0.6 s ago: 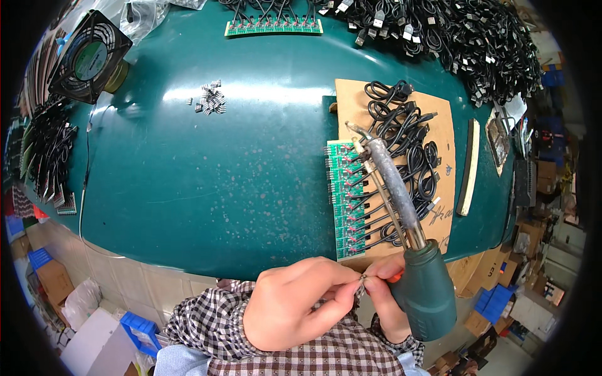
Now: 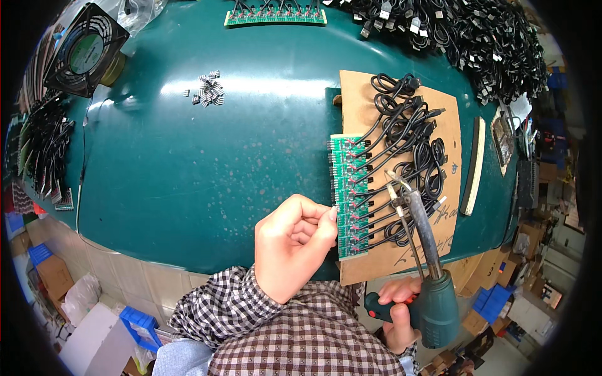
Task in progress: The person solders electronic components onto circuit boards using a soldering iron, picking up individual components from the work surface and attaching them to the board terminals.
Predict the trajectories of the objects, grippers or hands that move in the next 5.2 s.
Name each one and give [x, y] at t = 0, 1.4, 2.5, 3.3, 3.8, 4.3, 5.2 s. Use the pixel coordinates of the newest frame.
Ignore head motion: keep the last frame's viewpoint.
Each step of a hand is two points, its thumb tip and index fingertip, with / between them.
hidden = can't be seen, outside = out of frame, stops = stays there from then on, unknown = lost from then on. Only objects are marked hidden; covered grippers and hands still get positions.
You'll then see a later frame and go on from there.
green soldering gun: [434, 285] [413, 295] [411, 291] [415, 297] [411, 294] [411, 298] [439, 277]
right hand: [399, 309]/[415, 280] [401, 322]/[387, 305] [397, 320]/[380, 311] [401, 322]/[387, 306] [396, 324]/[385, 305] [394, 326]/[386, 308] [431, 310]/[418, 281]

